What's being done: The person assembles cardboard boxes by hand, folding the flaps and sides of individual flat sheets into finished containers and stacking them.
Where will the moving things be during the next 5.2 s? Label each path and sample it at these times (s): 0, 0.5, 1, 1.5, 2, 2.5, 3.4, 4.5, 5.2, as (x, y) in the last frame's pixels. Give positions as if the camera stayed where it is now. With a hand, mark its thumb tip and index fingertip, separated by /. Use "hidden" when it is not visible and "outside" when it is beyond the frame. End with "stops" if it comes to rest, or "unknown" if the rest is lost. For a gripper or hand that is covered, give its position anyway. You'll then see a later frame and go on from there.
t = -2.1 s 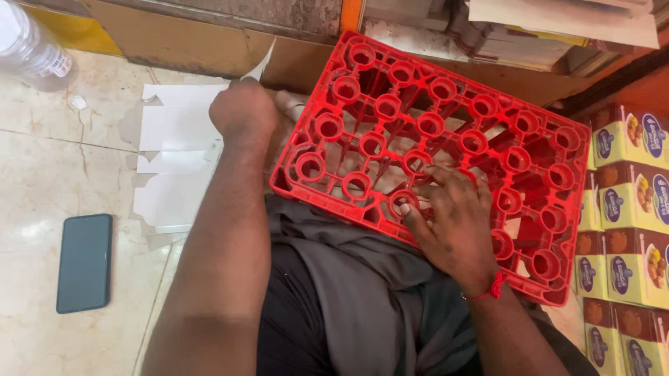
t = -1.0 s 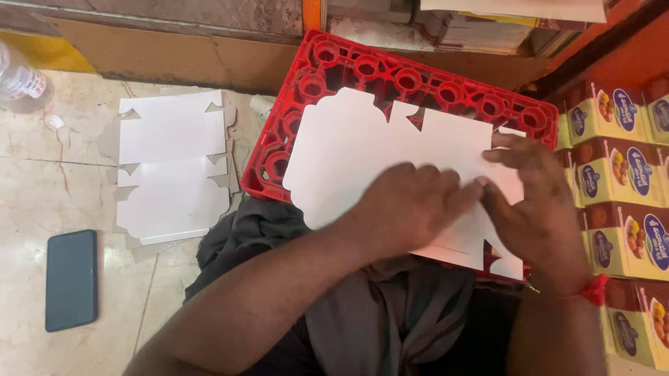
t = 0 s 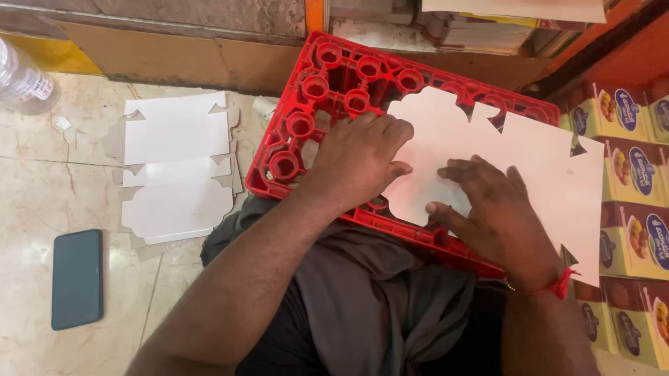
white die-cut cardboard box sheet: (491, 183) (492, 179) (490, 175) (503, 170) (493, 172) (487, 168) (481, 169) (474, 170) (467, 158)
left hand: (407, 175)/(404, 137) (402, 221)/(398, 192) (407, 170)/(409, 165) (412, 184)/(411, 134) (393, 170)/(395, 128) (437, 233)/(429, 170) (417, 236)/(399, 178) (431, 251)/(431, 185) (408, 227)/(396, 181)
right hand: (433, 212)/(448, 174) (427, 229)/(429, 193) (443, 189)/(448, 159) (395, 239)/(426, 177) (431, 230)/(435, 187) (428, 234)/(436, 184) (423, 237)/(444, 170) (436, 222)/(448, 181) (449, 228)/(459, 189)

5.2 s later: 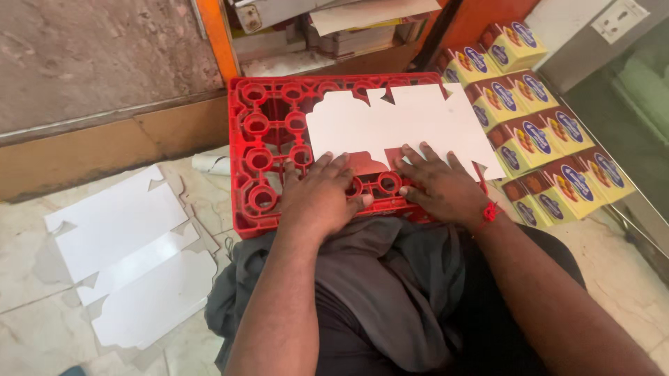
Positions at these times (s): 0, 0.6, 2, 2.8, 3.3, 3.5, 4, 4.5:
white die-cut cardboard box sheet: (397, 133) (397, 136) (381, 131) stops
left hand: (371, 199)/(350, 168) (386, 209)/(365, 154) (387, 210)/(377, 166) (387, 212)/(377, 166) (393, 213)/(373, 158) (390, 207)/(370, 160) (371, 198)/(356, 164) (379, 195)/(359, 162)
right hand: (403, 193)/(400, 160) (401, 198)/(403, 156) (421, 170)/(425, 169) (390, 195)/(405, 159) (391, 206)/(386, 165) (396, 190)/(390, 164) (418, 179)/(427, 147) (391, 193)/(392, 158)

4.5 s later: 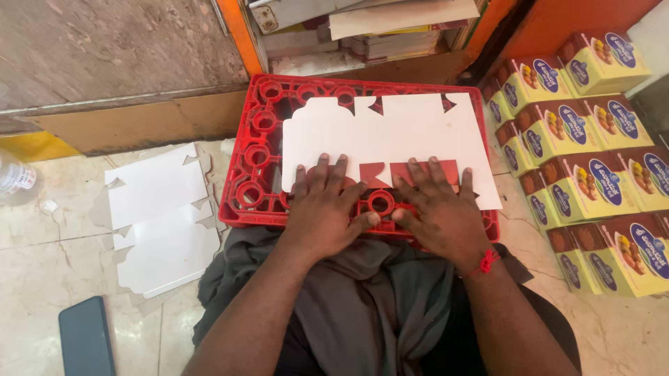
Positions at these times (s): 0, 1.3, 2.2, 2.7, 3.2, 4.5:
white die-cut cardboard box sheet: (385, 148) (350, 162) (341, 160) (331, 162) (345, 157) (402, 238)
left hand: (377, 220)/(362, 182) (392, 228)/(381, 193) (386, 217)/(374, 192) (387, 223)/(390, 219) (408, 226)/(393, 213) (326, 195)/(320, 208)
right hand: (395, 217)/(400, 180) (445, 208)/(445, 202) (448, 206)/(435, 197) (404, 227)/(421, 214) (418, 216)/(429, 216) (474, 190)/(480, 179)

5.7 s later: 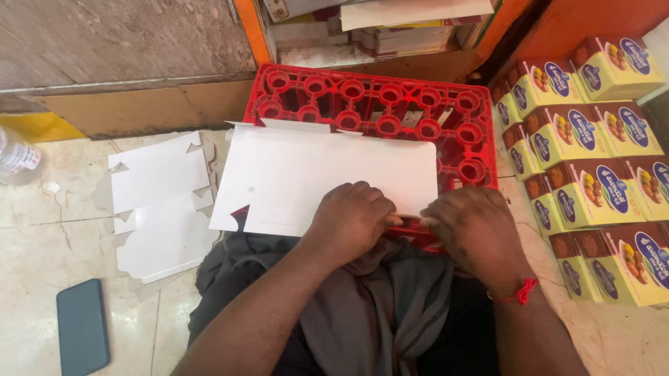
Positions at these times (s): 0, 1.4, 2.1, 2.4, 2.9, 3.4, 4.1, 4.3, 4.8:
white die-cut cardboard box sheet: (327, 180) (323, 188) (328, 183) (347, 171) (348, 168) (350, 168) (347, 170) stops
left hand: (396, 222)/(386, 216) (358, 195)/(364, 175) (367, 198)/(358, 174) (374, 238)/(371, 202) (372, 192)/(372, 179) (370, 192)/(357, 162) (354, 203)/(357, 164) (351, 205)/(359, 165) (355, 205)/(357, 152)
right hand: (427, 223)/(433, 214) (333, 271)/(358, 202) (388, 241)/(408, 193) (399, 233)/(422, 186) (383, 244)/(401, 193) (384, 244)/(402, 196) (355, 245)/(373, 195) (367, 234)/(380, 199) (349, 248)/(363, 187)

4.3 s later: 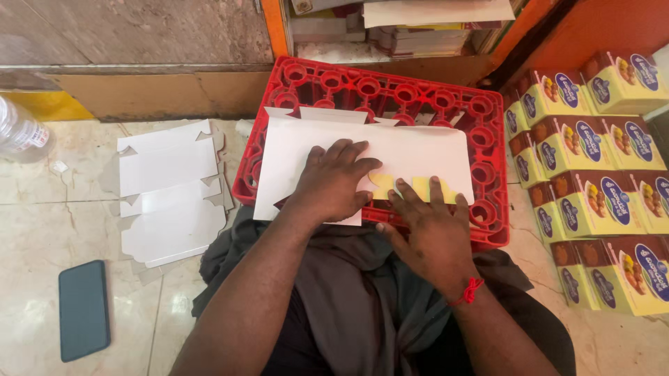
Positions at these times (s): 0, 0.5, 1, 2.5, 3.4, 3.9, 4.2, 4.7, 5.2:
white die-cut cardboard box sheet: (364, 167) (362, 166) (380, 171) (402, 167) (419, 163) (434, 163) (434, 163) (435, 164) (440, 159)
left hand: (365, 200)/(376, 161) (369, 199)/(375, 147) (386, 215)/(387, 172) (372, 191)/(353, 150) (356, 189)/(341, 156) (350, 228)/(349, 198) (352, 190)/(352, 186) (362, 183)/(349, 176) (374, 189)/(368, 185)
right hand: (381, 229)/(395, 195) (362, 242)/(378, 183) (392, 226)/(404, 195) (379, 238)/(388, 195) (352, 238)/(364, 187) (370, 226)/(381, 184) (372, 226)/(381, 184) (373, 225)/(383, 185) (389, 214)/(400, 180)

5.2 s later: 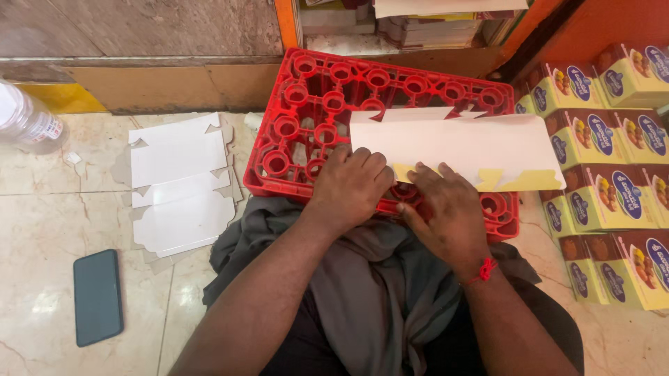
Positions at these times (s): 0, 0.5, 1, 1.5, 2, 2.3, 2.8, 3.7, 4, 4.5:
white die-cut cardboard box sheet: (454, 151) (461, 150) (460, 149) (444, 141) (397, 131) (409, 131) (418, 130) (421, 124) (418, 119) (388, 115)
left hand: (387, 181)/(381, 177) (397, 196)/(397, 191) (397, 192)/(385, 190) (393, 182)/(382, 169) (431, 226)/(424, 191) (412, 197)/(383, 189) (401, 207)/(394, 207) (407, 208)/(404, 201) (403, 202)/(397, 201) (417, 195)/(402, 200)
right hand: (401, 207)/(412, 173) (424, 192)/(428, 179) (425, 199)/(429, 185) (548, 171)/(549, 163) (411, 226)/(411, 210) (443, 212)/(445, 190) (439, 217)/(443, 195) (430, 220)/(437, 200) (439, 197)/(436, 192) (455, 178)/(497, 160)

